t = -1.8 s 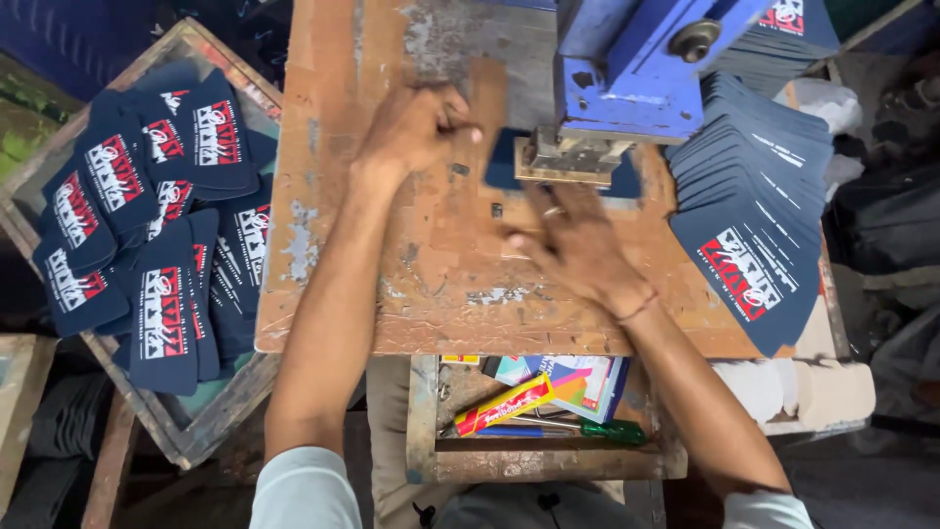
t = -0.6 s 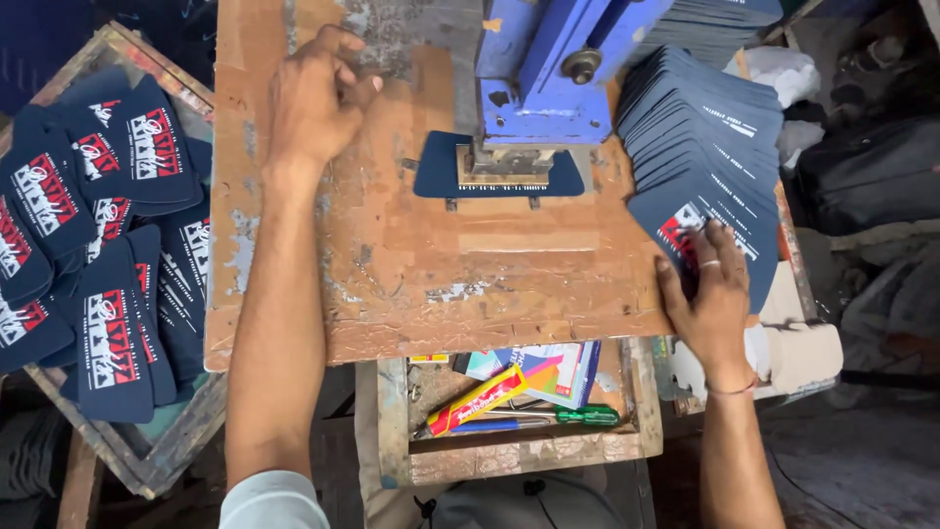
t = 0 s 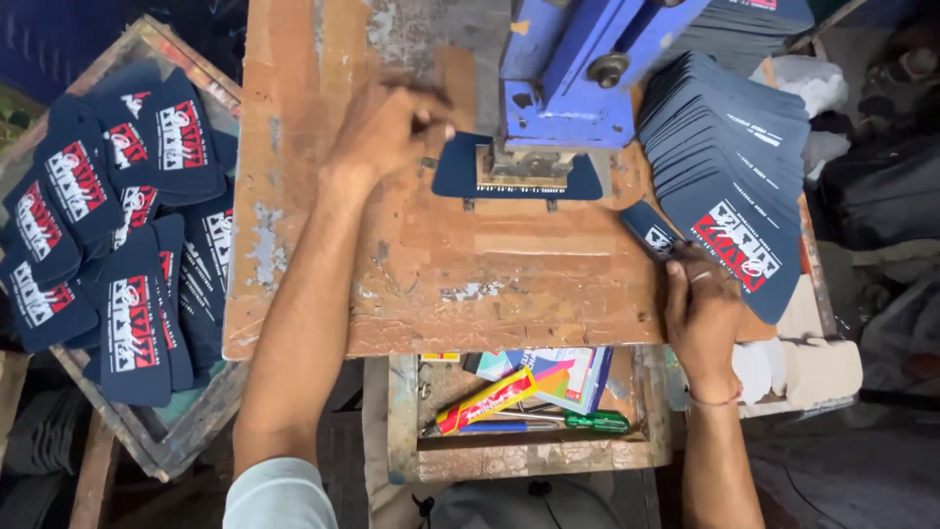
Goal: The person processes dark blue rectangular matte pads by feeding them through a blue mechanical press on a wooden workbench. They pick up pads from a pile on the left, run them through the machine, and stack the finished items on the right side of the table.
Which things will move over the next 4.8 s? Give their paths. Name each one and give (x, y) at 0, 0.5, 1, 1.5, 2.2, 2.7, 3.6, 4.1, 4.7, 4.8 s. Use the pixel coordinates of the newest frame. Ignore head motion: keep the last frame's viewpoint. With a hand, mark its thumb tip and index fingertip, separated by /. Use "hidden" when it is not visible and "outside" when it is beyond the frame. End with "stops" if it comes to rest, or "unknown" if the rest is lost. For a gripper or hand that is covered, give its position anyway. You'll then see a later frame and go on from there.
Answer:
dark blue printed pad: (517, 170) (527, 168) (370, 57) (370, 63) (371, 82) (364, 83) (281, 98) stops
dark blue printed pad: (668, 247) (611, 275) (615, 194) (652, 283) (519, 172) (518, 176) (518, 176) (528, 173) (352, 23) (355, 15)
dark blue printed pad: (736, 247) (736, 247) (736, 247) (736, 247) (736, 247) (736, 247) (713, 274) (650, 268) (511, 173) (512, 170)
left hand: (444, 129)/(445, 107) (479, 139)/(473, 117) (315, 47)/(315, 33) (313, 50)/(314, 35) (377, 96)/(350, 42) (375, 119)/(347, 76) (435, 132)/(424, 118) (474, 150)/(474, 128) (290, 9)/outside (286, 5)/outside
right hand: (673, 265)/(676, 264) (552, 329)/(586, 275) (557, 233)/(587, 180) (588, 307)/(624, 270) (440, 242)/(461, 185) (504, 313)/(509, 252) (694, 275)/(698, 270) (581, 331)/(603, 272) (439, 249)/(455, 187) (443, 242)/(462, 184)

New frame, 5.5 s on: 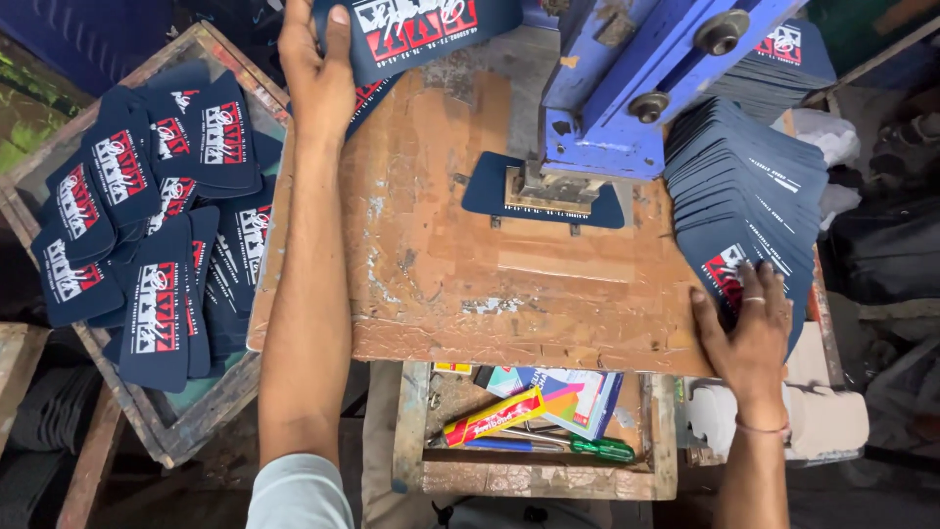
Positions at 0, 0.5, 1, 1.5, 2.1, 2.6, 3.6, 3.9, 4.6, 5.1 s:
dark blue printed pad: (417, 25) (411, 81) (411, 81) (411, 81) hidden hidden hidden hidden hidden hidden
dark blue printed pad: (542, 194) (542, 194) (559, 190) (408, 53) (408, 74) (396, 80) stops
dark blue printed pad: (737, 279) (641, 283) (655, 289) (546, 189) (553, 190) (548, 197) (550, 195) (550, 195) (509, 101) (429, 38)
dark blue printed pad: hidden (743, 289) (743, 289) (743, 289) (743, 289) (743, 289) (732, 277) (656, 295) (661, 228) (542, 191)
left hand: (340, 6)/outside (447, 122)/(440, 117) (516, 165)/(514, 131) (373, 35)/(360, 15) (439, 131)/(407, 48) (464, 169)/(430, 76) (418, 112)/(384, 56) (500, 168)/(499, 134) (480, 93)/(484, 75) (363, 17)/outside
right hand: (696, 293)/(755, 263) (611, 309)/(627, 294) (572, 357)/(603, 296) (466, 262)/(486, 203) (479, 262)/(505, 205) (477, 263)/(498, 213) (711, 293)/(726, 277) (638, 303)/(648, 300) (582, 261)/(625, 215) (481, 266)/(499, 210)

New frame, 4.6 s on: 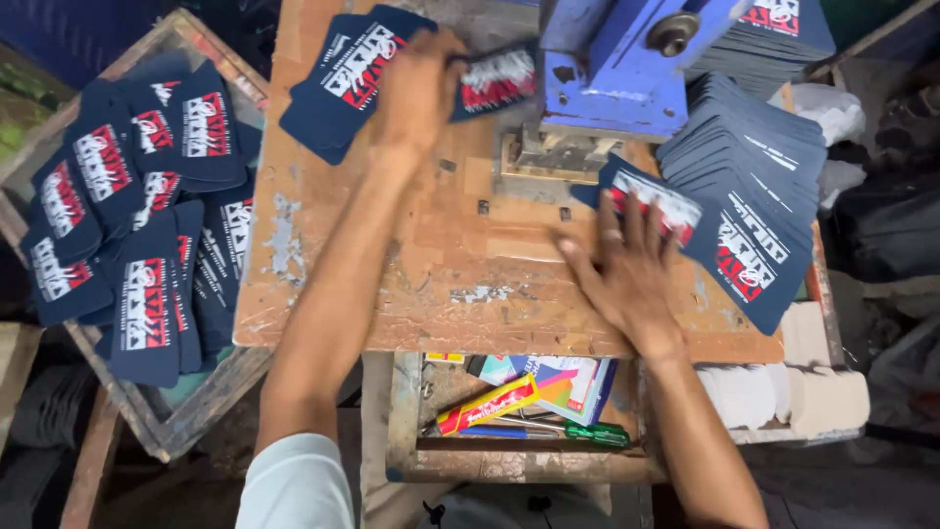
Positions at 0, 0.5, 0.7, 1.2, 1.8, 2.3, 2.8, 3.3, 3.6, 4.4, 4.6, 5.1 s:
dark blue printed pad: (492, 81) (402, 16) (408, 9) (406, 3) (371, 66) (371, 66) (371, 66) (371, 66) (371, 66) hidden hidden hidden
dark blue printed pad: (651, 207) (527, 173) (525, 172) (525, 172) (525, 172) (553, 156) (401, 14) outside outside (348, 74) (348, 74) hidden
dark blue printed pad: (742, 262) (742, 262) (742, 262) (721, 245) (619, 269) (633, 262) (535, 173) (527, 172) (527, 172) (527, 172) (535, 174) (383, 62)
dark blue printed pad: hidden hidden hidden hidden (745, 220) (745, 220) (745, 220) (745, 220) (736, 207) (607, 274) (611, 278) (659, 233)
left hand: (462, 73)/(465, 55) outside outside outside (463, 123)/(451, 103) (498, 120)/(498, 93) outside outside outside (475, 135)/(469, 118) (487, 141)/(479, 132) (340, 44)/(341, 26)
right hand: (571, 244)/(615, 196) (468, 252)/(486, 194) (505, 316)/(513, 251) (670, 258)/(713, 222) (583, 283)/(600, 279) (555, 327)/(592, 264) (450, 246)/(473, 184) (512, 328)/(523, 270) (690, 247)/(754, 197) (609, 287)/(621, 280) (612, 289)/(622, 281) (575, 270)/(619, 212)

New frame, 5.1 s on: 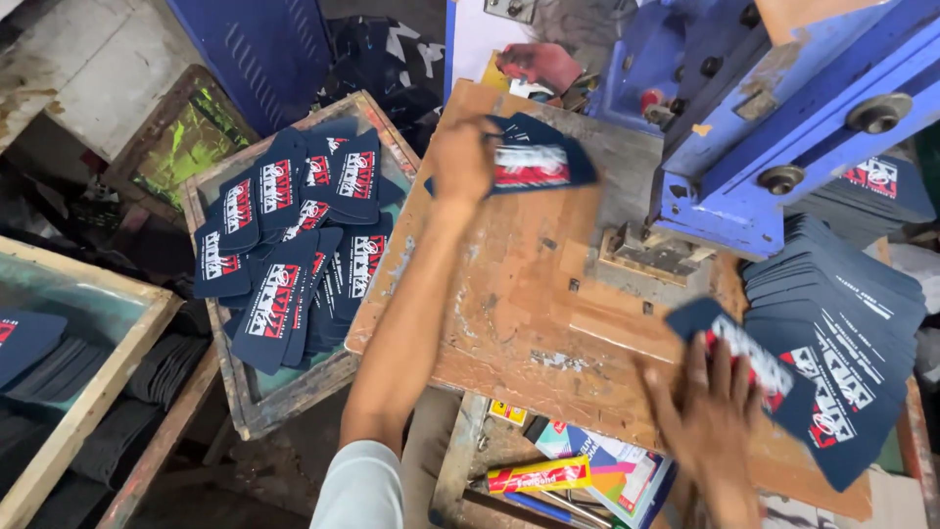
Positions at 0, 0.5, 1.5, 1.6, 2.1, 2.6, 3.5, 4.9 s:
dark blue printed pad: (526, 165) (493, 168) (503, 173) (503, 173) (503, 173) (503, 173) hidden hidden
dark blue printed pad: (742, 361) (619, 276) (629, 287) (629, 287) (629, 287) (630, 275) (521, 159) (517, 176)
dark blue printed pad: (820, 400) (820, 400) (825, 413) (827, 420) (721, 402) (713, 399) (623, 272) (620, 291)
dark blue printed pad: hidden hidden hidden hidden (814, 385) (814, 385) (814, 385) (697, 394)
left hand: (490, 144)/(495, 132) (558, 256)/(546, 164) (532, 198)/(510, 156) (533, 199)/(512, 155) (555, 192)/(541, 141) (594, 232)/(593, 225) (556, 257)/(554, 161) (571, 234)/(576, 205)
right hand: (648, 377)/(700, 335) (554, 332)/(576, 282) (807, 435)/(836, 420) (813, 442)/(836, 429) (723, 410)/(728, 417) (692, 396)/(705, 400) (541, 319)/(572, 269) (690, 409)/(704, 408)

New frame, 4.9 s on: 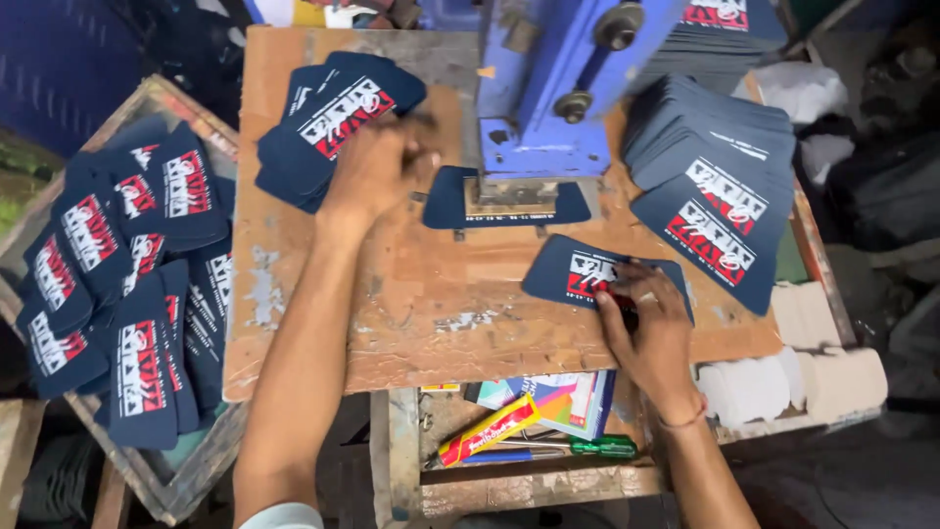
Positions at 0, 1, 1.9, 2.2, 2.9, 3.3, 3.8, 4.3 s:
dark blue printed pad: (507, 201) (362, 79) hidden hidden hidden hidden hidden hidden
dark blue printed pad: (605, 279) (500, 197) (500, 192) (500, 192) (500, 192) (512, 178) (395, 81) (383, 53)
dark blue printed pad: (709, 244) (709, 244) (709, 244) (684, 236) (595, 283) (602, 282) (502, 186) (490, 190)
bunch of dark blue printed pads: hidden hidden (218, 155) (182, 274) (161, 270) stops
left hand: (434, 159)/(427, 125) (300, 64)/(300, 55) (251, 210)/(178, 162) (214, 313)/(138, 281) (311, 193)/(259, 140) (462, 156)/(460, 141) (342, 65)/(343, 53) (308, 46)/(310, 36)
right hand: (603, 295)/(616, 289) (437, 276)/(450, 214) (562, 351)/(555, 302) (675, 283)/(653, 248) (608, 293)/(622, 293) (535, 357)/(557, 291) (441, 265)/(450, 203) (484, 336)/(488, 272)

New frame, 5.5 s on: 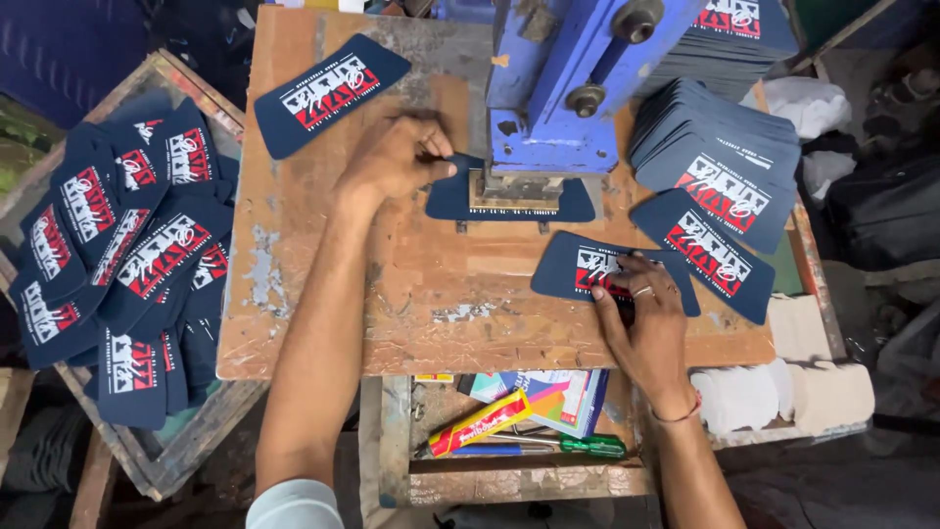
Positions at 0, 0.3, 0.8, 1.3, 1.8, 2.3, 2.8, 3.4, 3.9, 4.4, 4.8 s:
dark blue printed pad: (510, 193) (522, 174) (376, 54) (358, 25) (367, 34) (328, 90) (328, 90) (328, 90) (328, 90) hidden hidden
dark blue printed pad: (614, 273) (614, 269) (516, 189) (506, 187) (506, 187) (506, 187) (524, 172) (501, 184) (376, 28) (365, 30) (354, 64)
dark blue printed pad: (708, 253) (708, 253) (708, 253) (708, 253) (700, 237) (610, 276) (611, 272) (507, 183) stops
dark blue printed pad: (721, 190) (721, 190) (721, 190) (721, 190) (721, 190) (721, 190) (721, 190) (721, 190) (709, 182) (720, 218) (630, 291)
dark blue printed pad: hidden hidden hidden hidden hidden hidden hidden hidden hidden (689, 235) (706, 250)
left hand: (451, 168)/(445, 149) (471, 147)/(464, 133) (322, 43)/(326, 29) (284, 19)/(281, 3) (289, 25)/(287, 13) (418, 140)/(421, 123) (477, 153)/(477, 137) (304, 26)/(305, 9) (303, 23)/(304, 11) (295, 28)/(296, 17) (304, 60)/(273, 21)
right hand: (598, 289)/(611, 279) (551, 334)/(577, 275) (455, 264)/(470, 198) (487, 331)/(494, 271) (680, 264)/(709, 225) (584, 302)/(603, 290) (542, 342)/(566, 283) (436, 264)/(455, 204) (686, 215)/(725, 147) (733, 263)/(733, 253) (594, 308)/(608, 293)

